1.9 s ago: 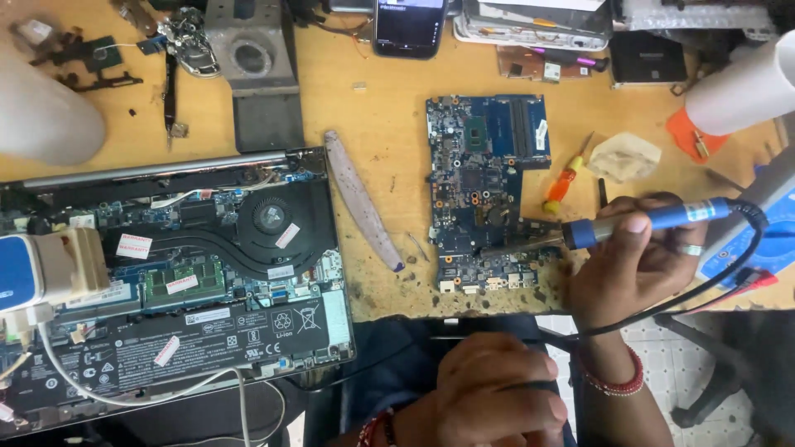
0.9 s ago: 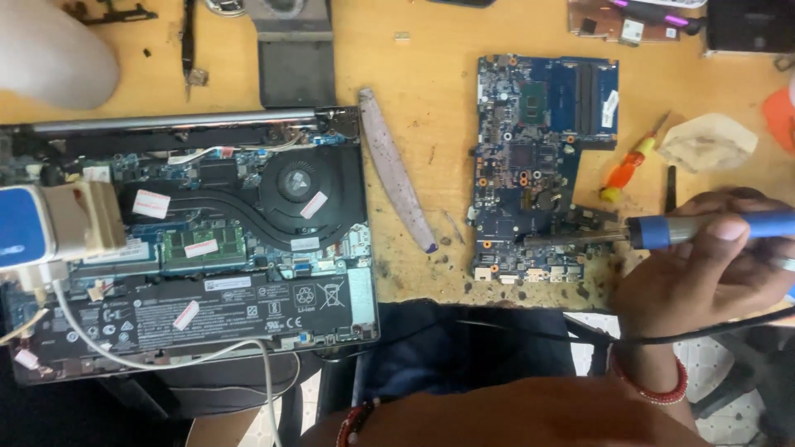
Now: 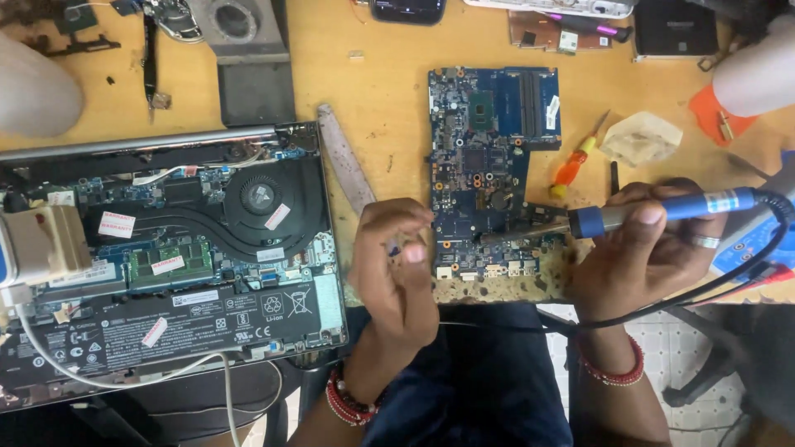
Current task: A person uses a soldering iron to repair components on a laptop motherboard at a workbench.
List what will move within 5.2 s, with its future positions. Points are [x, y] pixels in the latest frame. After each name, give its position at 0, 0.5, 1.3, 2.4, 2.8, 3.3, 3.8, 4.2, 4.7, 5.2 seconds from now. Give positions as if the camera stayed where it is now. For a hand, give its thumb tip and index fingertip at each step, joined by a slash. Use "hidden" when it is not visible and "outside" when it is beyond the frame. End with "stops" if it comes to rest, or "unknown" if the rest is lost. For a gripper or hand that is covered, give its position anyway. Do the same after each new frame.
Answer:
blue and grey soldering iron: [612, 219] [611, 222] [615, 224] [617, 222] [617, 224] [616, 226] [615, 230] [628, 233] [619, 235] [621, 237]
left hand: [418, 243]/[424, 227] [416, 219]/[431, 210] [455, 321]/[448, 289] [463, 314]/[457, 284] stops
right hand: [651, 211]/[663, 198] [651, 213]/[666, 195] [658, 215]/[666, 197] [659, 213]/[664, 202] [660, 217]/[662, 202] [666, 224]/[666, 204] [668, 230]/[668, 208] [680, 238]/[690, 218] stops

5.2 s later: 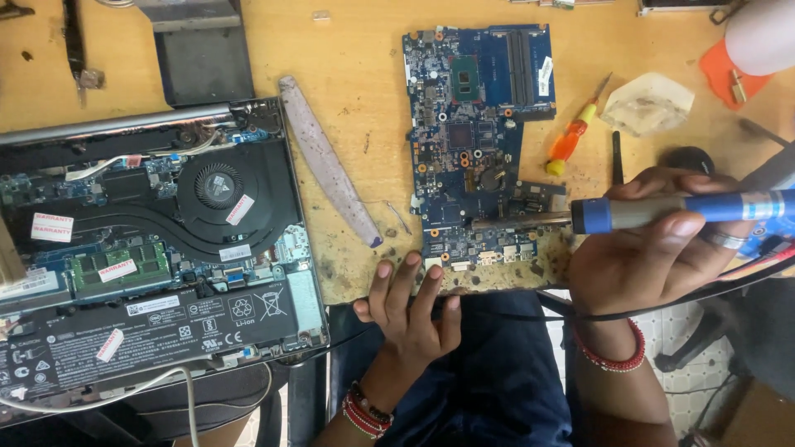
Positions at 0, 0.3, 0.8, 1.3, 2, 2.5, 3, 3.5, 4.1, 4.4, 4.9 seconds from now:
right hand: [686, 219]/[696, 193] [684, 220]/[697, 194] [691, 220]/[705, 195] [687, 219]/[701, 194] [684, 219]/[700, 195] [681, 212]/[696, 190] [690, 215]/[705, 194] [688, 221]/[708, 195] [685, 219]/[699, 196] [691, 224]/[721, 190] [691, 225]/[714, 196]

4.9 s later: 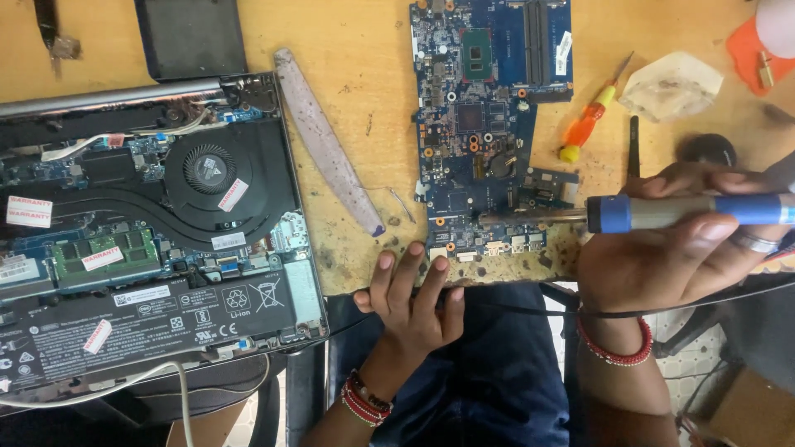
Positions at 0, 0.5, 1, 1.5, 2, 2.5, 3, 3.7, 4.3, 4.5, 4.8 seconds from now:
right hand: [716, 223]/[743, 192] [713, 227]/[741, 194] [726, 227]/[766, 198] [718, 220]/[721, 196] [715, 216]/[722, 191] [714, 217]/[727, 189] [714, 217]/[723, 196] [722, 230]/[772, 203] [718, 229]/[769, 202] [721, 230]/[751, 203] [717, 227]/[757, 200]

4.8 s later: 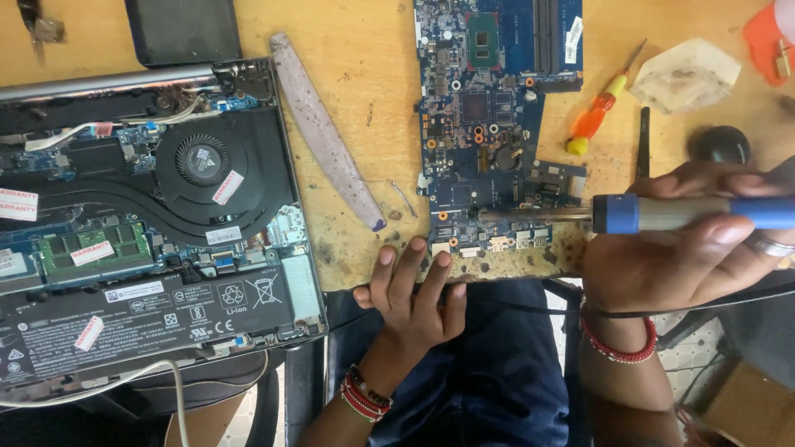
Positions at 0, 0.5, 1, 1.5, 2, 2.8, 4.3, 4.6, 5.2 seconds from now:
blue and grey soldering iron: [650, 214] [653, 214] [657, 211] [659, 214] [658, 210] [667, 213] [655, 219] [656, 217] [661, 221]
right hand: [733, 224]/[777, 195] [733, 229]/[785, 208] [738, 232]/[775, 202] [745, 233]/[764, 197] [737, 230]/[778, 201] [754, 235]/[775, 197] [741, 235]/[760, 200] [742, 231]/[772, 194] [752, 244]/[773, 208]

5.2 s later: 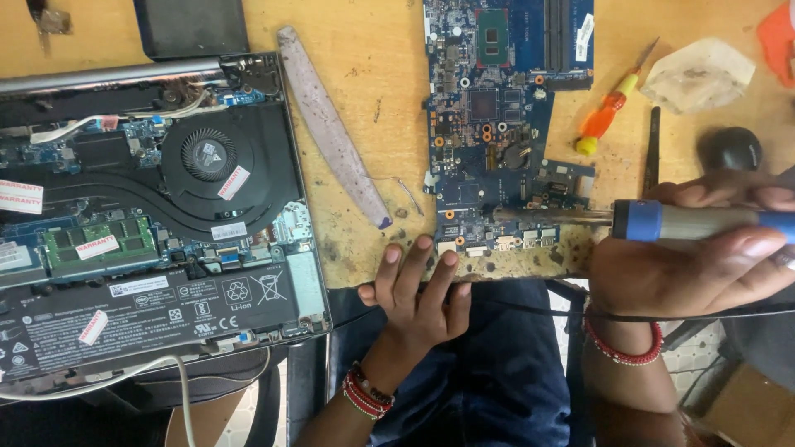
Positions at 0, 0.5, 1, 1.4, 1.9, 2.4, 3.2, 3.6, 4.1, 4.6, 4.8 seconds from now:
right hand: [764, 247]/[787, 210] [759, 242]/[791, 203] [758, 241]/[772, 203] [765, 245]/[768, 203] [766, 247]/[761, 203] [761, 248]/[762, 205] [765, 250]/[763, 205] [764, 251]/[765, 205] [755, 259]/[768, 216] [754, 258]/[775, 219] [753, 257]/[784, 226]

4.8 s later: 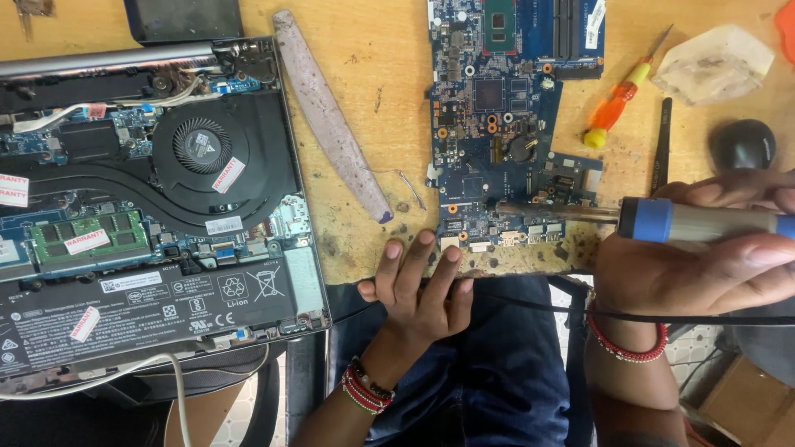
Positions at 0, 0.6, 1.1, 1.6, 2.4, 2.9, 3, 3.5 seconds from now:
blue and grey soldering iron: [681, 221] [681, 223] [710, 220] [340, 116] [187, 1] stops
black tweezers: [661, 159] [661, 159] [661, 159] [661, 159] [661, 159] [659, 159] [648, 154] [665, 210]
left hand: [465, 286]/[455, 248] [465, 285]/[456, 248] [463, 282]/[458, 243] [467, 293]/[459, 248] [476, 297]/[455, 247] [482, 291]/[457, 233] [481, 290]/[456, 233] [478, 282]/[451, 238]
right hand: [767, 256]/outside [766, 260]/outside [792, 282]/outside [333, 258]/[335, 237] [302, 128]/[242, 101] [644, 205]/[673, 192] [648, 202]/[678, 174] [622, 215]/[636, 209]

